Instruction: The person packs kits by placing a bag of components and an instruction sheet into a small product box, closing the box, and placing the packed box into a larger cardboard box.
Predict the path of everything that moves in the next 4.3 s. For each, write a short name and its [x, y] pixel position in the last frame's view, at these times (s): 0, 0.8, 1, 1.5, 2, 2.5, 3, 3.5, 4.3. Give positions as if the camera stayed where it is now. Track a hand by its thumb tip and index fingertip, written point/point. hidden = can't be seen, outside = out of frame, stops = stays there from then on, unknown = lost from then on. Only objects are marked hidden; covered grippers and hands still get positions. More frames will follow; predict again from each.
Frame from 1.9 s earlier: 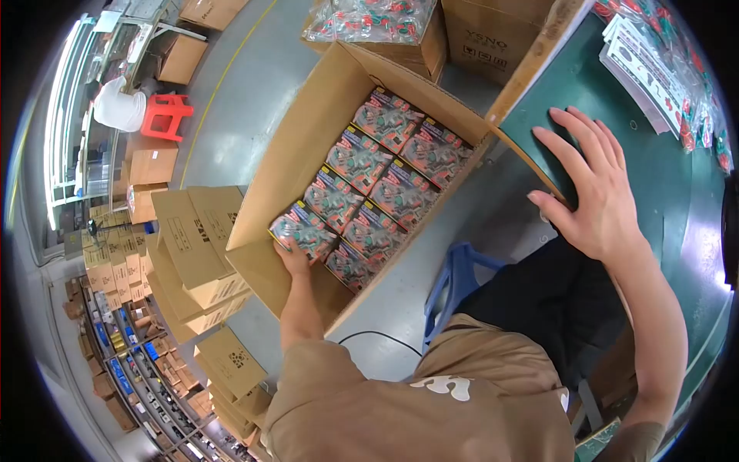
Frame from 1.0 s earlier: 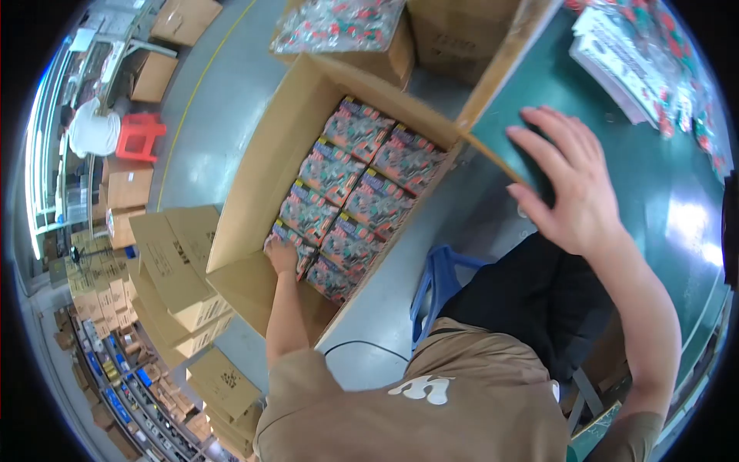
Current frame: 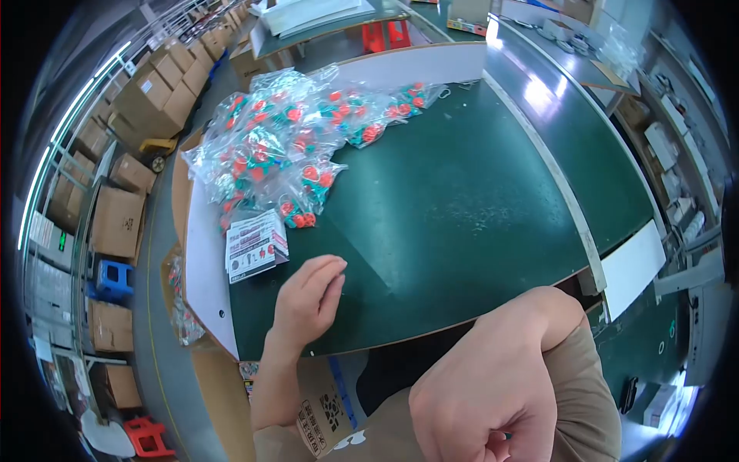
clear bag of red and green parts: [300, 211] [300, 211] [300, 211] [294, 206] [375, 205] [376, 205] [394, 228] [396, 247] [398, 256]
left hand: [340, 277]/[343, 261] [343, 240]/[345, 227] [329, 232]/[325, 220] [334, 229]/[314, 215] [378, 241]/[370, 217] [370, 248]/[375, 224] [354, 240]/[363, 219] [355, 237]/[364, 230] [353, 234]/[359, 226]
right hand: outside/[500, 436] [441, 368]/[480, 343] [409, 244]/[435, 250] [409, 242]/[435, 248] [414, 223]/[416, 212] [414, 223]/[414, 209] [414, 218]/[407, 222] [406, 219]/[399, 220] [414, 212]/[406, 212]

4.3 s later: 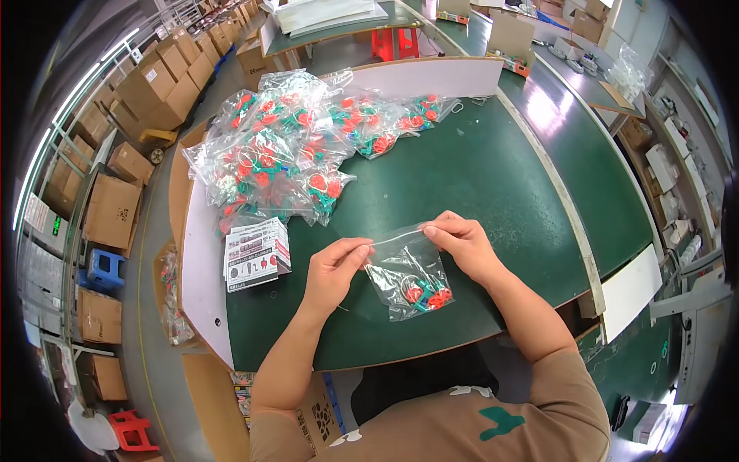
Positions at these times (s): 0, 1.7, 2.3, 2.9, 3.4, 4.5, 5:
clear bag of red and green parts: [408, 275] [416, 286] [417, 287] [416, 288] [417, 289] [414, 287] [415, 282]
left hand: [364, 252]/[370, 244] [380, 267]/[385, 259] [379, 267]/[382, 262] [384, 273]/[385, 267] [383, 270]/[385, 266] [378, 265]/[380, 255] [378, 265]/[380, 258]
right hand: [427, 233]/[419, 231] [421, 245]/[414, 248] [422, 240]/[417, 241] [419, 245]/[416, 238] [420, 251]/[416, 252] [421, 241]/[420, 239] [534, 135]/[537, 126]

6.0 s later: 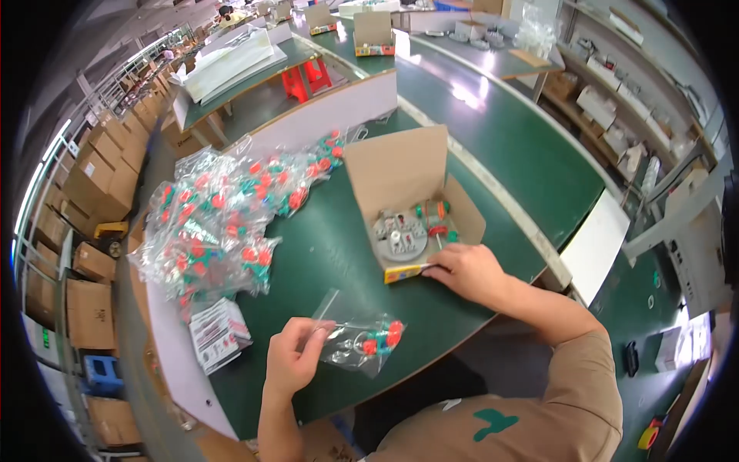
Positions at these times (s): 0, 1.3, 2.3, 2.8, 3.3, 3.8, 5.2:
clear bag of red and green parts: [360, 338] [371, 289] [362, 288] [386, 308] [386, 308] hidden hidden
colorful printed product box: [413, 225] [381, 304] [378, 283] [378, 283] [377, 284] [377, 296] [380, 296]
printed instruction sheet: [217, 334] [217, 334] [236, 326] [377, 277] [377, 277] hidden hidden
left hand: [322, 343]/[324, 340] [346, 255]/[342, 240] [246, 359]/[240, 332] [319, 316]/[306, 297] [323, 275]/[319, 259] [362, 324]/[368, 299] [372, 347]/[374, 327]
right hand: [433, 268]/[436, 262] [401, 308]/[397, 292] [376, 285]/[374, 267] [462, 228]/[452, 218] [407, 260]/[398, 240] [422, 301]/[398, 281] [414, 327]/[396, 312]

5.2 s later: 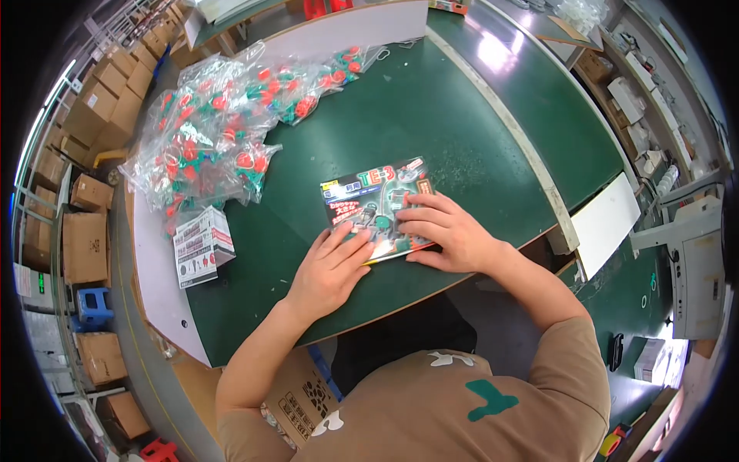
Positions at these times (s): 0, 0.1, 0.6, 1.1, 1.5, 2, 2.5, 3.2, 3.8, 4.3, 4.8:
colorful printed product box: [381, 210] [378, 210] [356, 274] [238, 348] [231, 403] [315, 452] [323, 441] [310, 444] [250, 458] hidden hidden
clear bag of red and green parts: hidden hidden hidden hidden hidden hidden hidden hidden hidden [280, 120] [334, 95]
left hand: [363, 271]/[369, 247] [364, 271]/[369, 245] [320, 309]/[327, 286] [270, 357]/[225, 342] [243, 414]/[222, 409] [314, 461]/outside [326, 447]/[326, 454] [313, 439]/[317, 444] [322, 375]/[327, 371] [313, 166]/[311, 150] [326, 124]/[325, 95]
right hand: [412, 254]/[396, 234] [410, 252]/[394, 232] [396, 219]/[375, 174] [281, 305]/[264, 257] [234, 367]/[209, 339] [253, 362]/[233, 354] [253, 360]/[231, 354] [252, 361]/[227, 354] [290, 264]/[276, 248] [387, 169]/[384, 162] [385, 170]/[380, 147]

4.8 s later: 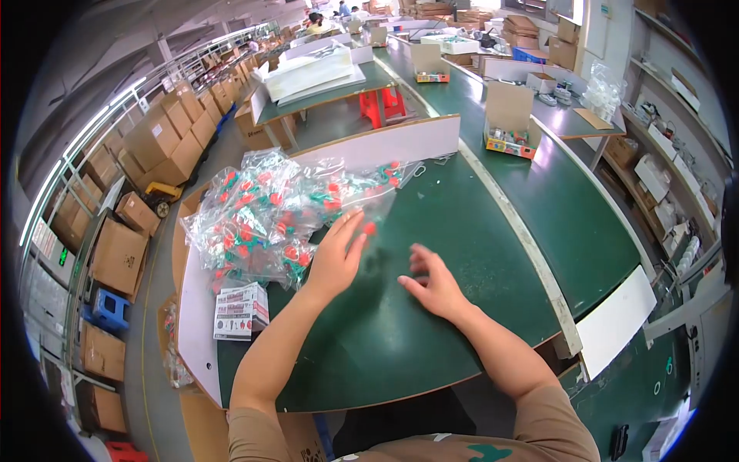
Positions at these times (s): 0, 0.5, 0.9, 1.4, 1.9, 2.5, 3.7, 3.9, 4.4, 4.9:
clear bag of red and green parts: [367, 219] [357, 309] [347, 304] [343, 304] [357, 305] [346, 310] [356, 323] [353, 317] [337, 347] [337, 347]
colorful printed product box: [509, 126] [509, 126] [509, 126] [509, 126] [509, 126] [520, 151] [369, 311] stops
printed instruction sheet: [239, 311] [239, 311] [239, 311] [239, 311] [239, 311] [239, 311] [239, 311] [239, 311] [253, 304] [372, 303]
left hand: [360, 241]/[361, 217] [340, 314]/[340, 291] [350, 320]/[355, 305] [341, 311]/[350, 301] [348, 313]/[355, 306] [346, 315]/[353, 303] [349, 347]/[339, 316] [275, 343]/[258, 316] [240, 337]/[238, 323] [320, 332]/[315, 318]
right hand: [405, 284]/[403, 263] [379, 333]/[370, 329] [381, 323]/[372, 317] [379, 320]/[372, 302] [499, 195]/[505, 173] [527, 180]/[526, 178] [391, 340]/[382, 324] [380, 337]/[368, 323] [449, 315]/[450, 296] [456, 305]/[454, 291]

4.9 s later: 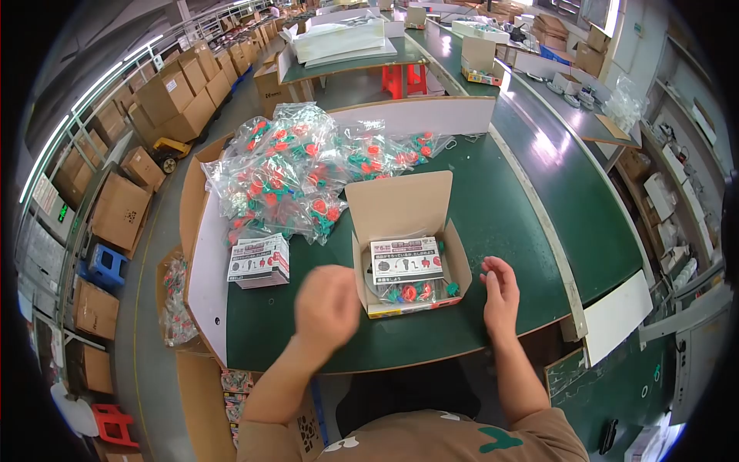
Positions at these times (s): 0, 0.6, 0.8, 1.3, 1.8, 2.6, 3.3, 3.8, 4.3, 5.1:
colorful printed product box: [408, 267] [407, 270] [407, 276] [402, 292] [406, 289] [401, 282] [396, 293] [362, 261] [362, 265] [228, 412]
left hand: [360, 283]/[357, 268] [366, 261]/[369, 247] [369, 265]/[377, 245] [393, 310]/[389, 275] [401, 333]/[407, 302] [388, 326]/[402, 309] [375, 319]/[387, 300] [343, 273]/[336, 249] [337, 270]/[328, 250] [218, 426]/[219, 426]
right hand: [486, 271]/[485, 258] [441, 263]/[432, 248] [445, 246]/[438, 228] [431, 314]/[420, 288] [433, 328]/[421, 308] [429, 323]/[415, 302] [428, 286]/[411, 254] [387, 243]/[398, 217] [394, 247]/[400, 228] [302, 385]/[279, 359]

